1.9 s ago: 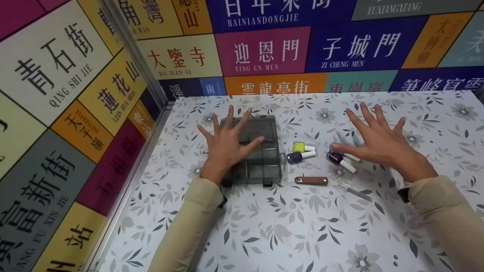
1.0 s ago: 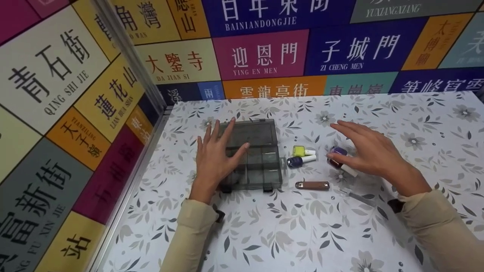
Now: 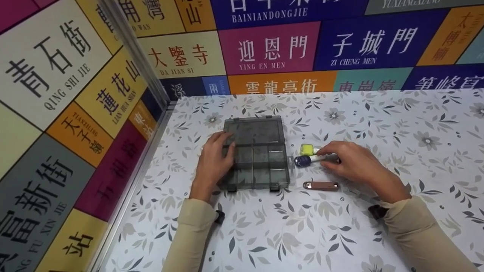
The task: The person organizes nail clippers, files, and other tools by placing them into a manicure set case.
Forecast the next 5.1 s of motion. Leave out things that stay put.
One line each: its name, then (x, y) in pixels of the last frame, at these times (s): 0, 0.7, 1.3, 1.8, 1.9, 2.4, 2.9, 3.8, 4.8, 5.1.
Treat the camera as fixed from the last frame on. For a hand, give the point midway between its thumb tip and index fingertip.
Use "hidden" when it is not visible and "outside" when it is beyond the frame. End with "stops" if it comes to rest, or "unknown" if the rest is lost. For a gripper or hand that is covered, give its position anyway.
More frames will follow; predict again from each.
navy blue nail polish bottle with white cap: (307, 160) (308, 161) (309, 161) (306, 158) (305, 157) (304, 152) (299, 152) (282, 150) (274, 149) (271, 148)
left hand: (238, 135) (237, 141) (237, 142) (236, 142) (236, 143) (236, 144) (235, 143) (226, 140) (227, 145) (228, 146)
right hand: (324, 156) (322, 162) (322, 163) (320, 158) (320, 157) (319, 152) (313, 151) (297, 149) (287, 146) (283, 145)

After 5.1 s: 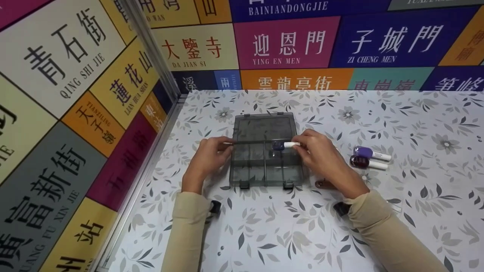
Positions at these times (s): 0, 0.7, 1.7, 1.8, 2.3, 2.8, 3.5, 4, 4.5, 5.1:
navy blue nail polish bottle with white cap: (283, 145) (282, 151) (279, 154) stops
right hand: (296, 142) (299, 145) (327, 147) (329, 146) (339, 145) (336, 148) (333, 148) (334, 148) (334, 147) (329, 144)

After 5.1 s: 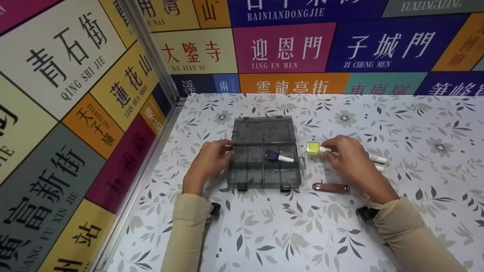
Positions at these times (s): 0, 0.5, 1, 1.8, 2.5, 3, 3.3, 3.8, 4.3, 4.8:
yellow-green nail polish bottle with white cap: (317, 149) (304, 150) (294, 151) (283, 154) (276, 159) stops
right hand: (325, 147) (314, 148) (303, 148) (292, 151) (296, 149) (300, 149) (304, 147) (318, 148) (334, 149) (355, 151)

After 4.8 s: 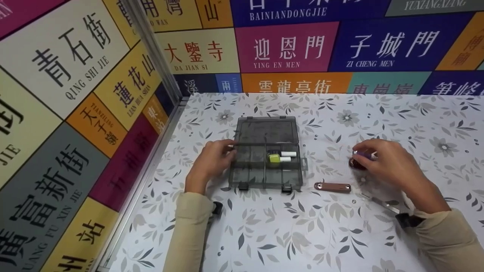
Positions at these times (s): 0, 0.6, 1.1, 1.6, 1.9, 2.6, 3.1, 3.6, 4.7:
dark red nail polish bottle with white cap: (358, 164) (358, 164) (358, 164) (366, 164) (365, 165) (363, 164) (363, 165) (362, 163) (340, 157)
right hand: (357, 151) (377, 158) (377, 164) (375, 163) (374, 164) (373, 165) (373, 165) (373, 162) (352, 156)

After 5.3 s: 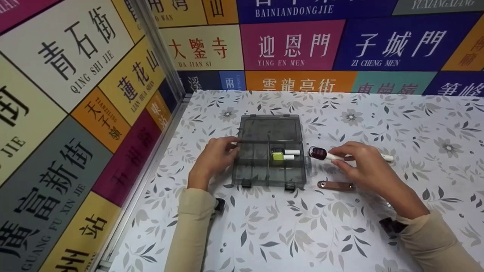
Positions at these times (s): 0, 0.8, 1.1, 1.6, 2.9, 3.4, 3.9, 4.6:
dark red nail polish bottle with white cap: (324, 155) (305, 154) (300, 153) (290, 152) (268, 153) (262, 154) (258, 154) (253, 153)
right hand: (335, 154) (316, 153) (310, 152) (301, 150) (278, 151) (272, 152) (269, 152) (263, 150)

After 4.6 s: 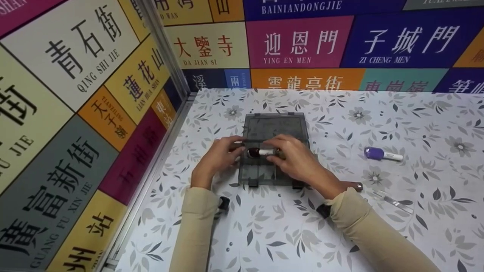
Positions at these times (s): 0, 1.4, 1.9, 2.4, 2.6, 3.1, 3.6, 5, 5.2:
right hand: (270, 148) (283, 146) (290, 147) (303, 148) (310, 149) (322, 152) (339, 154) (383, 151) (385, 150)

